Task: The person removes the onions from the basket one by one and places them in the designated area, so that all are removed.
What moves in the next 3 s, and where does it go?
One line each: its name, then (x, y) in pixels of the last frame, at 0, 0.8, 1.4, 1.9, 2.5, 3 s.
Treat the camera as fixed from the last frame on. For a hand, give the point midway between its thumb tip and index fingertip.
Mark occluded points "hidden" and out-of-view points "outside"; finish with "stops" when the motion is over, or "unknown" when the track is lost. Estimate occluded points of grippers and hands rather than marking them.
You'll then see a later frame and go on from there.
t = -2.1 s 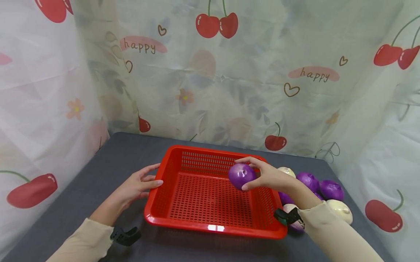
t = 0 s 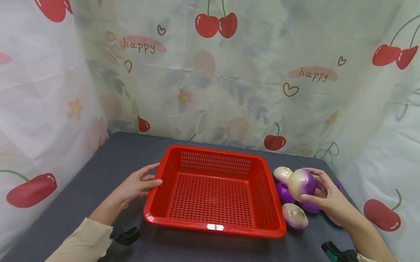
purple and white onion: (301, 185) (324, 207) (330, 221) (325, 224) (322, 225) (322, 225)
right hand: (299, 180) (325, 204) (325, 214) (322, 218) (319, 219) (318, 219)

